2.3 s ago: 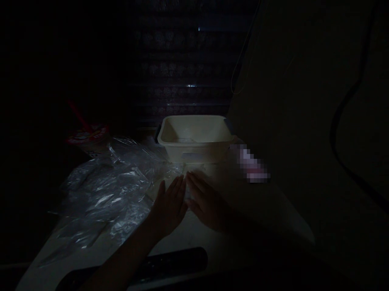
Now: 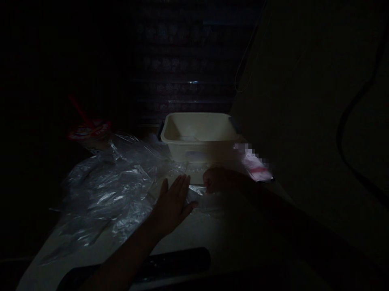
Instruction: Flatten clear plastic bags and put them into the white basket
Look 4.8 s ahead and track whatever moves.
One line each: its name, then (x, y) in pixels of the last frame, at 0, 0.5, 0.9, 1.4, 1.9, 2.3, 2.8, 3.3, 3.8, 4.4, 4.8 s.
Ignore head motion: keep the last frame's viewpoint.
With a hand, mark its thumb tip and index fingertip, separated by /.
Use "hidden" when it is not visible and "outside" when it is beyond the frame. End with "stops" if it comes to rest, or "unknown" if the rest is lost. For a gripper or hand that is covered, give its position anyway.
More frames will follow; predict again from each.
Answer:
clear plastic bag: (202, 196) (196, 192) (195, 193) (193, 189) (194, 196) (194, 193) (193, 192) (196, 192) (194, 194) stops
left hand: (195, 204)/(190, 180) (182, 184)/(183, 172) (191, 189)/(192, 192) (190, 188)/(192, 189) (187, 191)/(189, 189) (181, 190)/(185, 186) (186, 186)/(183, 178) (194, 198)/(197, 181) unknown
right hand: (209, 193)/(207, 189) (204, 188)/(206, 190) (200, 186)/(201, 189) (200, 186)/(202, 191) (203, 185)/(199, 186) (204, 184)/(200, 185) (203, 182)/(199, 177) (200, 191)/(194, 179) (192, 205)/(194, 182) (189, 213)/(190, 184) (188, 214)/(190, 185)

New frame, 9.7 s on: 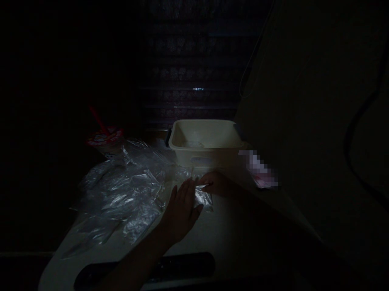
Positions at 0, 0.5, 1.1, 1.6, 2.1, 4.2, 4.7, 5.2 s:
clear plastic bag: (202, 198) (196, 191) (194, 198) (198, 202) (194, 192) (196, 145) (189, 149) (193, 143)
left hand: (199, 205)/(195, 183) (190, 191)/(190, 193) (191, 193)/(191, 193) (190, 190)/(190, 192) (184, 187)/(182, 189) (171, 140)/(173, 131) (172, 140)/(173, 131) (160, 130)/(165, 124)
right hand: (204, 190)/(199, 188) (204, 196)/(208, 197) (196, 198)/(199, 199) (200, 197)/(205, 199) (203, 185)/(206, 191) (192, 142)/(192, 141) (186, 149)/(185, 148) (194, 131)/(193, 135)

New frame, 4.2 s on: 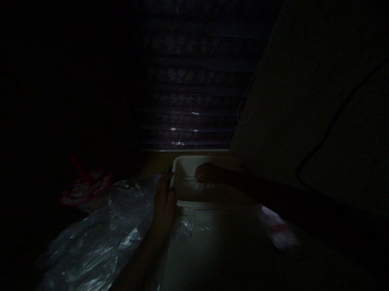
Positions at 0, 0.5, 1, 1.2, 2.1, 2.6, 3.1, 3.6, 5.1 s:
clear plastic bag: (198, 183) (190, 187) (197, 182) stops
clear plastic bag: hidden hidden hidden hidden (182, 252) (217, 263) (215, 280) outside outside
left hand: (172, 187)/(174, 174) (173, 187)/(174, 173) (160, 183)/(166, 172) (123, 202)/(127, 186) (154, 282)/(158, 260) (195, 260)/(202, 253) (186, 277)/(190, 274) (186, 277)/(182, 261) outside
right hand: (194, 180)/(194, 179) (187, 188)/(185, 186) (197, 171)/(196, 176) (203, 176)/(197, 176) (202, 252)/(202, 259) (240, 243)/(230, 244) (262, 227)/(250, 223) (223, 267)/(215, 252) (226, 237)/(238, 242)

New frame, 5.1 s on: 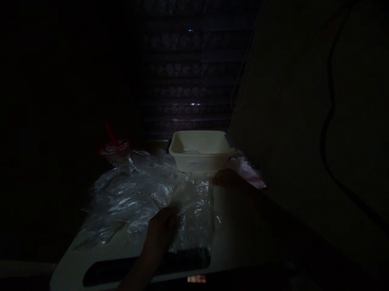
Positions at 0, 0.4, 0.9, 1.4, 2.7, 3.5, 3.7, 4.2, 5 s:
left hand: (175, 215)/(179, 212) (178, 219)/(178, 205) (193, 234)/(193, 211) (199, 237)/(194, 210) (213, 235)/(202, 210) (212, 235)/(201, 211) (215, 235)/(204, 212) (223, 242)/(211, 217) (225, 248)/(212, 222)
right hand: (209, 180)/(219, 185) (214, 211)/(218, 204) (228, 190)/(227, 191) (212, 216)/(211, 195) (227, 201)/(221, 195) (225, 192)/(221, 187) (224, 197)/(217, 194) (219, 213)/(209, 205) (218, 199)/(212, 189)

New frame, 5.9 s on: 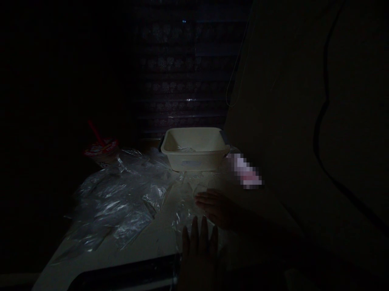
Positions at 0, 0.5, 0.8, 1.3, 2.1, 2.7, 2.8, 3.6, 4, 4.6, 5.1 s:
clear plastic bag: (196, 215) (196, 214) (197, 216) (202, 226) (201, 232) (200, 234) (200, 234) (197, 233) stops
left hand: (221, 255)/(217, 228) (222, 261)/(222, 233) (223, 265)/(223, 234) (193, 217)/(193, 199) (183, 209)/(184, 197) (184, 214)/(186, 206) (185, 215)/(187, 211) (185, 213)/(182, 202) (185, 212)/(179, 204) (170, 209)/(172, 204) (176, 213)/(179, 209)
right hand: (206, 216)/(194, 206) (200, 199)/(192, 188) unknown

